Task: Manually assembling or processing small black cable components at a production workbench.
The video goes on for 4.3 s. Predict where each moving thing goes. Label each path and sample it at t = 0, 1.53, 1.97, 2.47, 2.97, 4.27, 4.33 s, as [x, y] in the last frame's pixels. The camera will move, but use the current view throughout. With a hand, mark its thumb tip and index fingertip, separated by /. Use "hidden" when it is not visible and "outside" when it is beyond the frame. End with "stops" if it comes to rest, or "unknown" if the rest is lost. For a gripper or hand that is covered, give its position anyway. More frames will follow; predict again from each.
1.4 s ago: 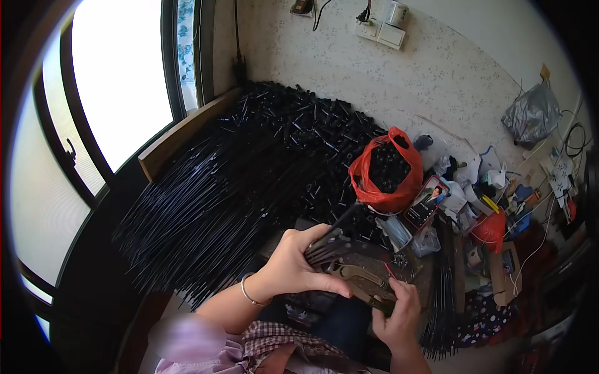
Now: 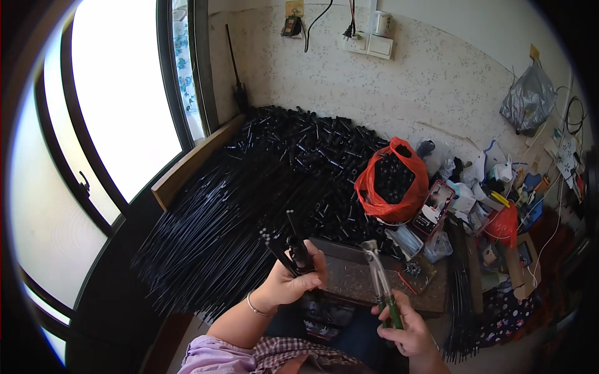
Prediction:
green-handled metal pincers: [384, 288] outside [83, 365] hidden hidden hidden hidden
bundle of black umbrella ribs with hub: [294, 256] [90, 309] hidden hidden hidden hidden hidden
left hand: [331, 290]/[328, 273] [91, 333]/[104, 328] unknown
right hand: [390, 334]/[390, 320] outside unknown

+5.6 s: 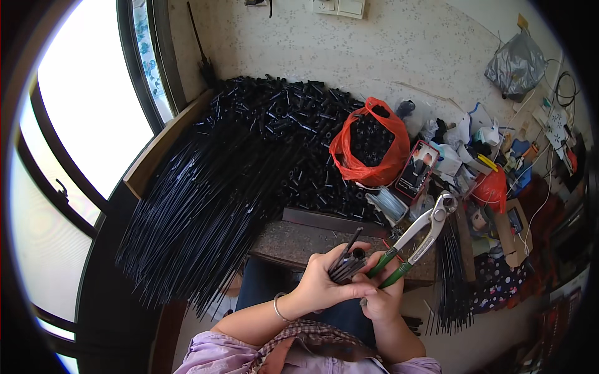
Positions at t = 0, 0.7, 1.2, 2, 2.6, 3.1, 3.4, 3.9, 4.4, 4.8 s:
green-handled metal pincers: [414, 241] [284, 327] [297, 328] [405, 209] [441, 185] [412, 202] stops
bundle of black umbrella ribs with hub: [347, 264] [214, 270] [242, 275] [391, 177] [429, 161] [448, 183] [437, 172] [449, 154] [461, 151] [463, 146]
left hand: [380, 298]/[372, 252] [242, 328]/[256, 253] [274, 309]/[267, 291] [410, 189]/[404, 179] [416, 144]/[419, 151] [414, 197]/[419, 202] [430, 181]/[427, 182] [451, 153]/[449, 152] [450, 132]/[450, 131] [464, 144]/[464, 142]
right hand: [366, 286]/[378, 272] [299, 361]/[293, 350] [305, 365]/[296, 340] [414, 226]/[409, 218] [446, 197]/[449, 190] [480, 169]/[474, 166] [451, 165]/[448, 164] [454, 155]/[454, 153] [465, 150]/[464, 149] [466, 148]/[465, 146]

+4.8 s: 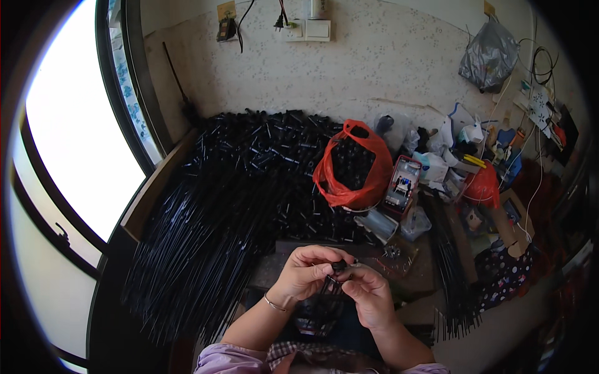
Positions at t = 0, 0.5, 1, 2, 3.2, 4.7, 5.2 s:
green-handled metal pincers: [345, 294] [345, 294] [345, 294] [345, 294] [345, 294] [460, 149] [462, 152]
bundle of black umbrella ribs with hub: [331, 287] [400, 243] [429, 186] [452, 164] [451, 133] stops
small black plastic notch cap: [339, 266] [403, 233] [433, 181] [453, 160] [451, 132] [454, 128] [455, 129]
left hand: [337, 274]/[343, 262] [402, 233]/[404, 231] [430, 189]/[430, 182] [460, 164]/[456, 159] [459, 135]/[456, 139] [461, 130]/[456, 127] [466, 134]/[457, 129]
right hand: [355, 291]/[352, 282] [415, 241]/[416, 231] [440, 191]/[434, 185] [459, 166]/[457, 162] [463, 163]/[463, 156] [470, 155]/[466, 153] [468, 155]/[466, 157]

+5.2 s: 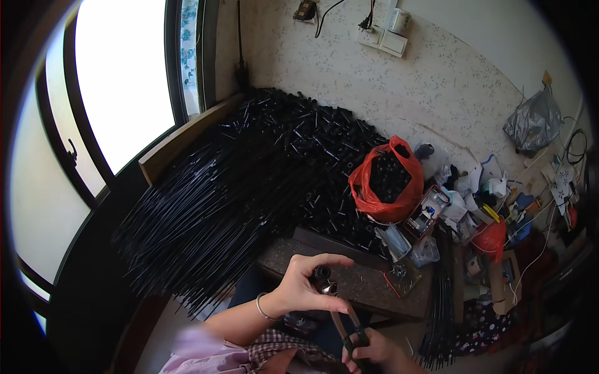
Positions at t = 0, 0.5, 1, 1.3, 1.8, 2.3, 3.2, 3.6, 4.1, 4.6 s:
green-handled metal pincers: [349, 327] [465, 226] [463, 229] [460, 233] [475, 213] [468, 211] [482, 217] [483, 232] [459, 237] [460, 238]
bundle of black umbrella ribs with hub: [320, 278] [465, 209] [465, 210] [463, 213] [470, 213] [467, 213] [472, 220] [472, 219] [463, 212] [462, 215]
small black plastic notch cap: [321, 273] [464, 207] [465, 209] [463, 212] [470, 212] [467, 213] [472, 219] [472, 218] [463, 211] [462, 214]
left hand: [353, 318]/[355, 267] [472, 217]/[467, 204] [473, 216]/[470, 209] [471, 218]/[469, 213] [476, 219]/[473, 211] [474, 219]/[471, 212] [480, 226]/[474, 215] [480, 224]/[475, 214] [473, 219]/[469, 211] [470, 218]/[467, 215]
right hand: [352, 351]/[347, 349] [469, 235]/[464, 234] [469, 235]/[464, 232] [467, 238]/[463, 236] [475, 224]/[476, 223] [473, 223]/[474, 221] [476, 223]/[477, 222] [475, 223]/[479, 221] [471, 236]/[466, 235] [471, 241]/[468, 236]

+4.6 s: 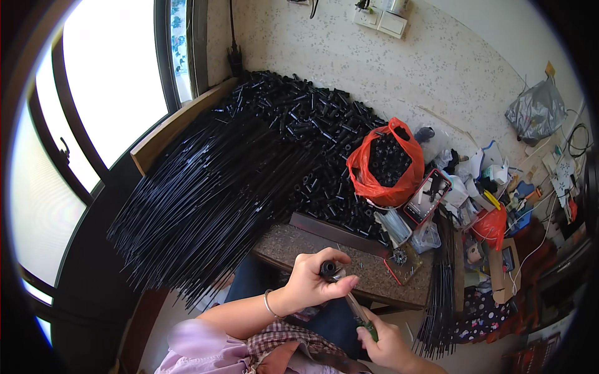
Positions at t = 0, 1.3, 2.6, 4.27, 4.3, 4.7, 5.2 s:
green-handled metal pincers: [358, 309] [382, 270] [386, 275] stops
bundle of black umbrella ribs with hub: [328, 272] [400, 279] hidden hidden hidden hidden hidden
bunch of loose thin black ribs: hidden hidden hidden [323, 77] [323, 80] [368, 176] [394, 192]
left hand: [362, 287]/[356, 270] [430, 272]/[425, 229] [211, 233]/[199, 213] [346, 118]/[337, 132] [348, 126]/[338, 138] [397, 211]/[390, 213] [416, 229]/[422, 227]
right hand: [363, 350]/[363, 328] [403, 309]/[418, 287] [444, 305]/[448, 303] [395, 308]/[392, 302] [395, 310]/[392, 304] [364, 305]/[384, 280] [354, 320]/[351, 308]

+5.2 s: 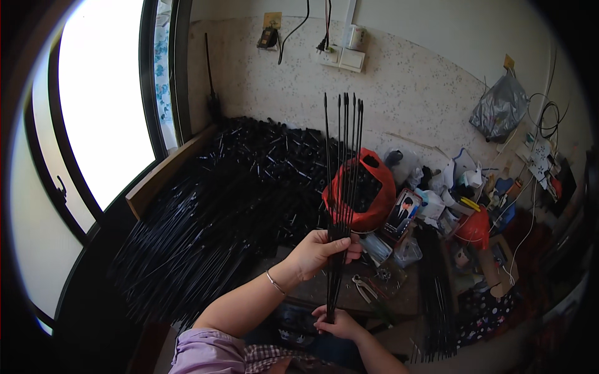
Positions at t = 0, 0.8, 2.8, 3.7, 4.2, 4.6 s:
bunch of loose thin black ribs: [341, 220] [328, 264] [343, 229] [325, 247] [320, 248] [320, 254]
left hand: [354, 249]/[363, 247] [328, 302]/[330, 280] [358, 278]/[366, 272] [356, 292]/[360, 283] [353, 296]/[358, 284] [344, 299]/[348, 290]
right hand: [323, 329]/[320, 319] [389, 254]/[346, 269] [383, 245]/[384, 242] [371, 291]/[365, 280] [364, 285]/[361, 279] [347, 290]/[343, 267]

